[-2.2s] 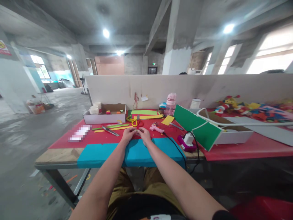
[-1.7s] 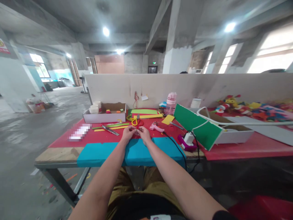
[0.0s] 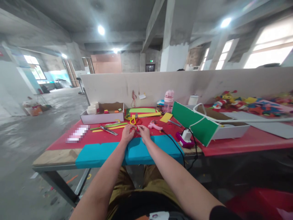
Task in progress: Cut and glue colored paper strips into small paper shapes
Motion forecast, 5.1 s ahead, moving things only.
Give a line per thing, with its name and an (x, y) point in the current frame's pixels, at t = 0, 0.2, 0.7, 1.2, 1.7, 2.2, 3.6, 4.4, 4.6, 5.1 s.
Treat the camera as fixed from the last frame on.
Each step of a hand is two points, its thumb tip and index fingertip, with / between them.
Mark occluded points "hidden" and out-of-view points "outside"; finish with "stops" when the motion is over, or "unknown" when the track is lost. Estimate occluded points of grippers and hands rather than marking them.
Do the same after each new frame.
pink hot glue gun: (154, 126) (154, 126) (154, 126) (154, 126) (154, 126) (154, 126) (154, 117) (140, 127) (140, 128) (142, 127)
small folded paper piece: (137, 127) (137, 127) (135, 128) (135, 128) (135, 128) (136, 128) (132, 128) stops
right hand: (137, 126)/(137, 126) (138, 126)/(137, 126) (134, 128)/(134, 126) (135, 129)/(137, 128) (135, 128)/(135, 128) (135, 127)/(137, 126) (151, 118)/(152, 121) (139, 132)/(140, 132) stops

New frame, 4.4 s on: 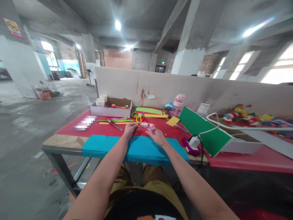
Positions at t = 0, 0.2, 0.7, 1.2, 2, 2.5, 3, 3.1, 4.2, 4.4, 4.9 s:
pink hot glue gun: (148, 126) (147, 127) (151, 126) (156, 127) (148, 127) (148, 127) (148, 128) (150, 127) (163, 130) stops
right hand: (146, 131)/(147, 131) (146, 132)/(146, 130) (148, 131)/(148, 129) (152, 133)/(152, 133) (146, 131)/(147, 130) (146, 131)/(148, 130) (147, 131)/(148, 129) (149, 130)/(150, 129) (143, 126)/(143, 122) stops

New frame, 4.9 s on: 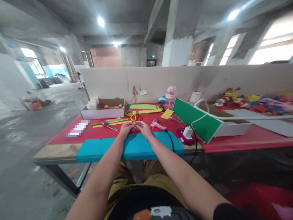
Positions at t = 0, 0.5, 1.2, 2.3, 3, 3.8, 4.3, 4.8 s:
left hand: (136, 125)/(134, 125) (136, 125)/(134, 125) (136, 126)/(135, 123) (136, 126)/(140, 124) (137, 126)/(141, 125) (137, 125)/(136, 126) stops

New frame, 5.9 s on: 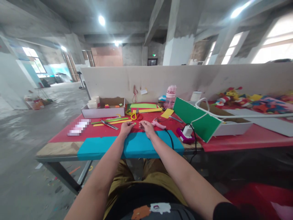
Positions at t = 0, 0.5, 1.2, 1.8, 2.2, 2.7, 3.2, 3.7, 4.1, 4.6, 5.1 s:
right hand: (140, 121)/(140, 123) (139, 122)/(141, 123) (140, 121)/(140, 122) (136, 124)/(138, 125) (137, 125)/(137, 125) (137, 125)/(137, 125) (137, 124)/(138, 125) (138, 123)/(139, 124) (138, 123)/(139, 124) (136, 125)/(137, 126) (137, 124)/(139, 125)

